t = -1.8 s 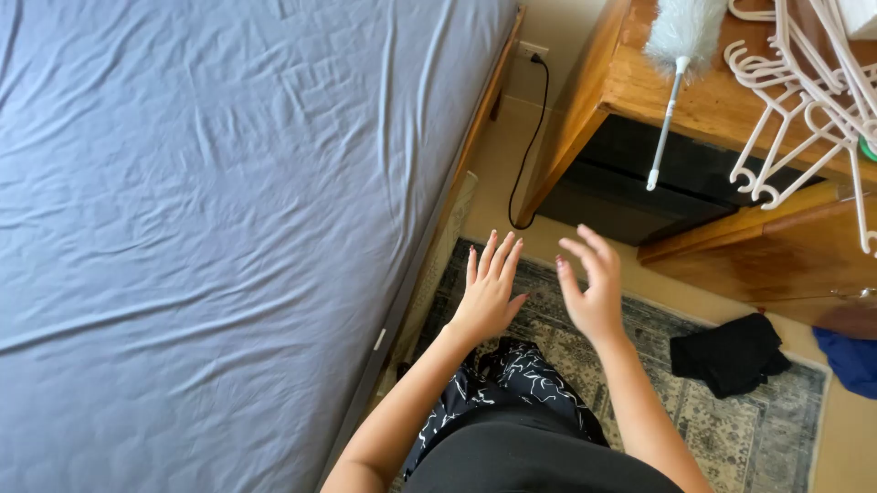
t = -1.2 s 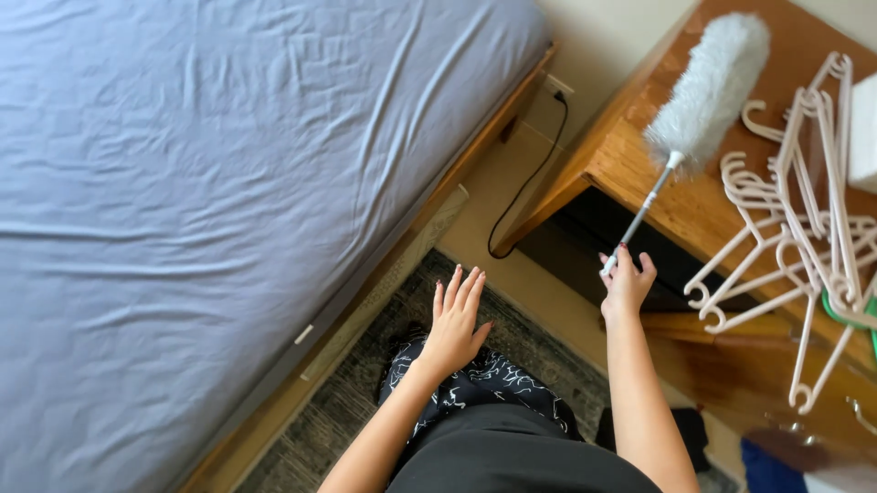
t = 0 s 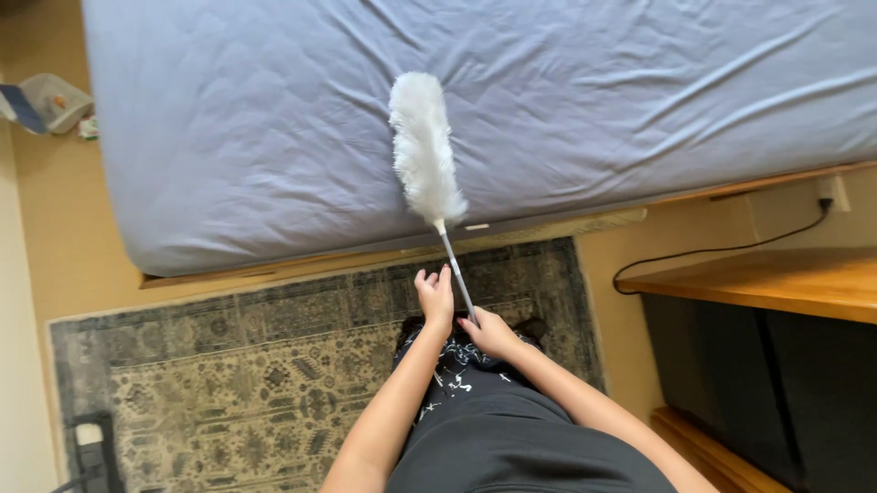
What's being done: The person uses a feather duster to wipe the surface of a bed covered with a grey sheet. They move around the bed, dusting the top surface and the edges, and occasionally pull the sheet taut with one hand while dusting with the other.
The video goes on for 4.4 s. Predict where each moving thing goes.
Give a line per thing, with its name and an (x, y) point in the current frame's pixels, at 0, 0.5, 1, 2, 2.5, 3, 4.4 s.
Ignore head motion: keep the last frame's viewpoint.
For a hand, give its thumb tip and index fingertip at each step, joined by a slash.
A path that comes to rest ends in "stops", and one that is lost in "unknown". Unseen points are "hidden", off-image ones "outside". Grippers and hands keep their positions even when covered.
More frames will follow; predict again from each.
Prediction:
white-grey feather duster: (430, 185) (403, 117) outside (300, 85) (139, 199) (47, 135) (236, 192)
left hand: (445, 268)/(425, 269) (441, 225)/(445, 225) (517, 151)/(509, 123) (286, 200)/(263, 183) (262, 238)/(265, 241) (156, 235)/(162, 222) (234, 248)/(244, 249)
right hand: (461, 320)/(469, 323) (428, 292)/(426, 289) (570, 156)/(555, 163) (370, 216)/(366, 233) (279, 269)/(293, 284) (355, 229)/(359, 244) (420, 243)/(415, 246)

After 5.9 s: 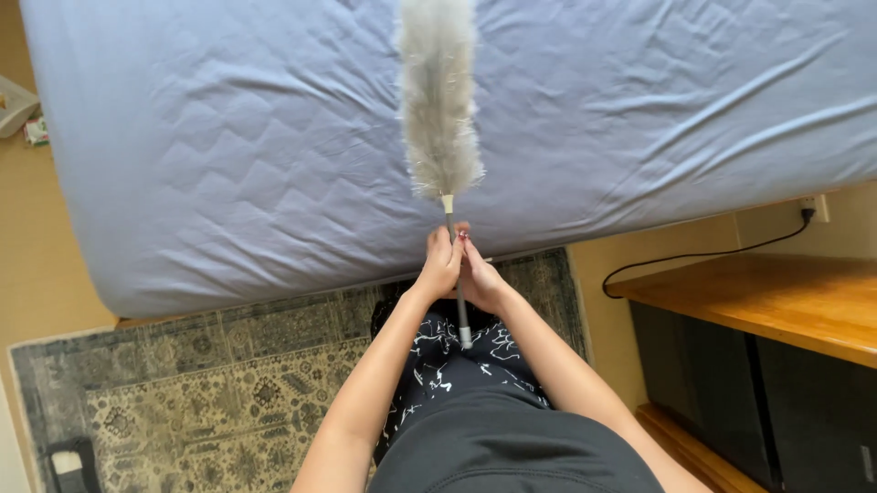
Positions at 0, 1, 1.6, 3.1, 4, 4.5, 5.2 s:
white-grey feather duster: (443, 144) (659, 151) (600, 216) (627, 199) (643, 194) (761, 155) outside
left hand: (459, 235)/(460, 233) (431, 238)/(413, 202) (436, 240)/(418, 203) (598, 246)/(590, 217) (596, 242)/(600, 208) (612, 203)/(615, 186) (631, 191)/(627, 162)
right hand: (465, 240)/(441, 252) (593, 213)/(579, 222) (586, 313)/(581, 322) (702, 269)/(698, 274) (698, 276)/(689, 285) (730, 248)/(712, 258) (856, 224)/(825, 239)

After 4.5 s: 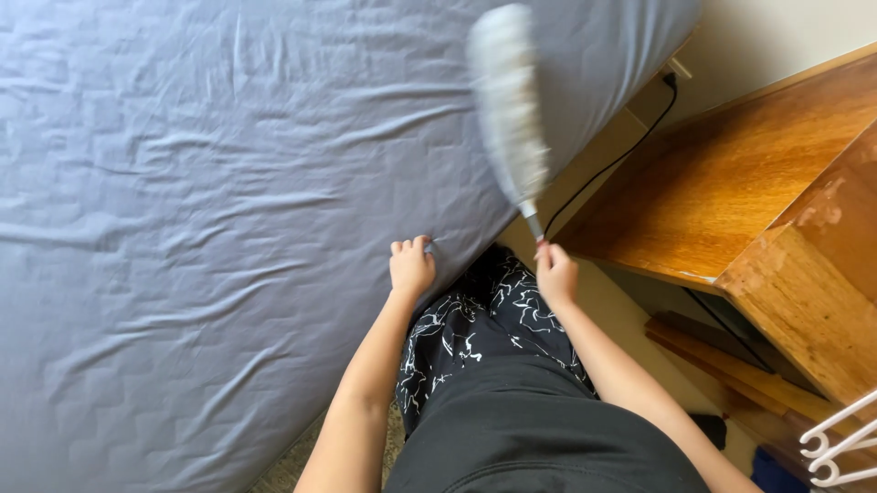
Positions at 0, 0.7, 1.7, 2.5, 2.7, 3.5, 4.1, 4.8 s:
white-grey feather duster: (518, 144) (675, 54) (418, 181) (351, 229) (224, 373) (212, 422) (353, 305) (423, 295)
left hand: (431, 257)/(426, 237) (443, 232)/(422, 211) (453, 249)/(418, 265) (366, 307)/(373, 314) (314, 369)/(329, 367) (296, 423)/(313, 418) (382, 391)/(387, 386) (407, 368)/(415, 370)
right hand: (543, 244)/(538, 257) (648, 143)/(635, 167) (514, 211)/(523, 215) (449, 313)/(451, 312) (460, 295)/(462, 295) (448, 296)/(447, 298) (453, 291)/(452, 293) (472, 285)/(472, 285)

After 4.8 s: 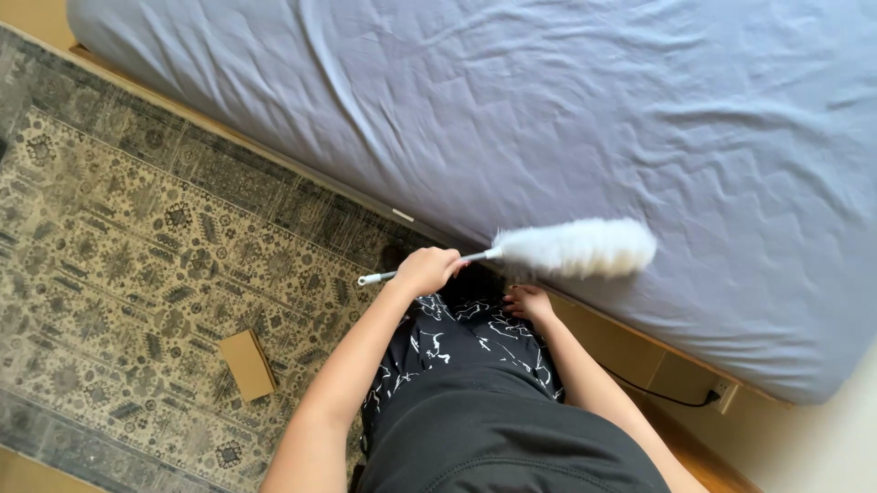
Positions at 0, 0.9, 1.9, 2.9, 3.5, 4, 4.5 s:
white-grey feather duster: (541, 249) (408, 177) (408, 48) outside (403, 120) outside (365, 25)
left hand: (460, 257)/(454, 264) (315, 207)/(324, 211) (335, 142)/(344, 155) (121, 57)/(142, 73) (278, 128)/(276, 122) (207, 37)/(224, 52) (245, 73)/(258, 86)
right hand: (514, 288)/(509, 287) (402, 243)/(399, 241) (339, 218)/(340, 201) (265, 120)/(267, 120) (381, 126)/(382, 125) (263, 83)/(272, 80) (321, 117)/(318, 123)

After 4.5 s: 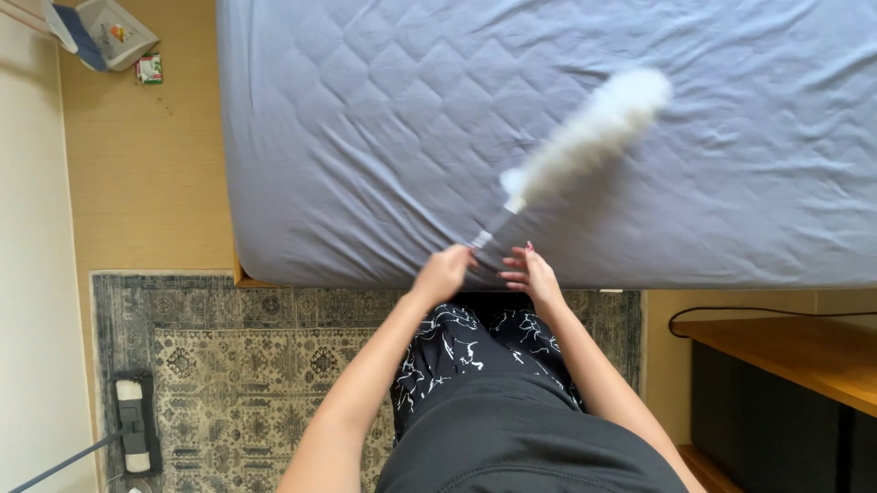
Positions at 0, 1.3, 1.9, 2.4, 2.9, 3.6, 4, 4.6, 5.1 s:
white-grey feather duster: (562, 162) (598, 126) (271, 306) (612, 175) (332, 230) (648, 103) (550, 142) outside (770, 198)
left hand: (464, 252)/(471, 255) (521, 260)/(518, 260) (359, 315)/(373, 307) (536, 299)/(537, 300) (420, 283)/(436, 280) (572, 247)/(571, 247) (576, 249)/(577, 221) (644, 261)/(627, 228) (647, 266)/(628, 229)
right hand: (525, 250)/(511, 252) (573, 251)/(562, 249) (581, 276)/(570, 275) (573, 265)/(558, 264) (591, 260)/(570, 270) (572, 210)/(571, 196) (608, 225)/(602, 207) (827, 260)/(826, 253) (806, 280)/(802, 270)

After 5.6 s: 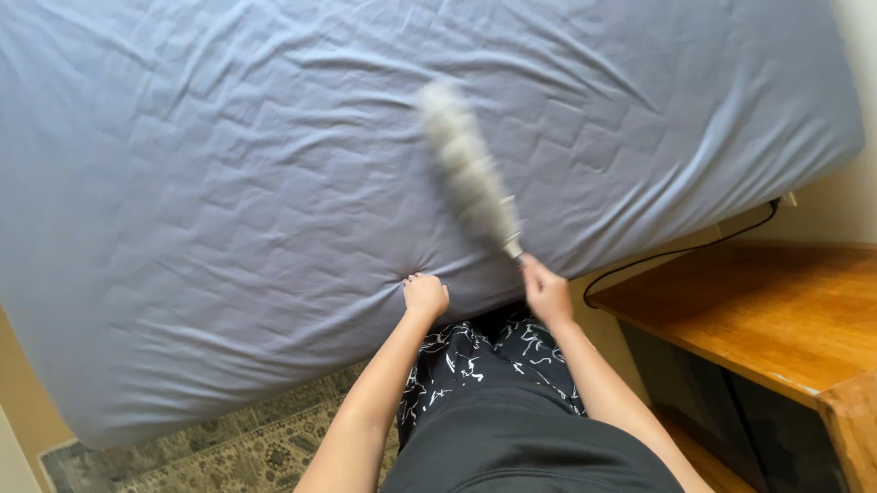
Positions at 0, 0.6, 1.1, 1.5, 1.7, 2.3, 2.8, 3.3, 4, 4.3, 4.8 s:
white-grey feather duster: (480, 189) (704, 128) (543, 179) (745, 42) (572, 136) (827, 28) (637, 82) (675, 83) (540, 188) (399, 230) (332, 264)
left hand: (447, 288)/(420, 275) (448, 263)/(434, 274) (562, 240)/(530, 214) (558, 231)/(518, 210) (557, 232)/(514, 213) (566, 223)/(516, 208) (565, 224)/(516, 210) (558, 227)/(516, 210) (507, 285)/(503, 292) (406, 328)/(414, 333) (394, 366)/(394, 361)
right hand: (526, 270)/(524, 256) (673, 198)/(668, 202) (625, 203)/(616, 196) (725, 135)/(719, 134) (654, 185)/(641, 178) (791, 108)/(791, 106) (699, 130)/(693, 131) (662, 172)/(674, 156) (525, 250)/(517, 266) (494, 292)/(487, 306) (483, 293)/(482, 302)

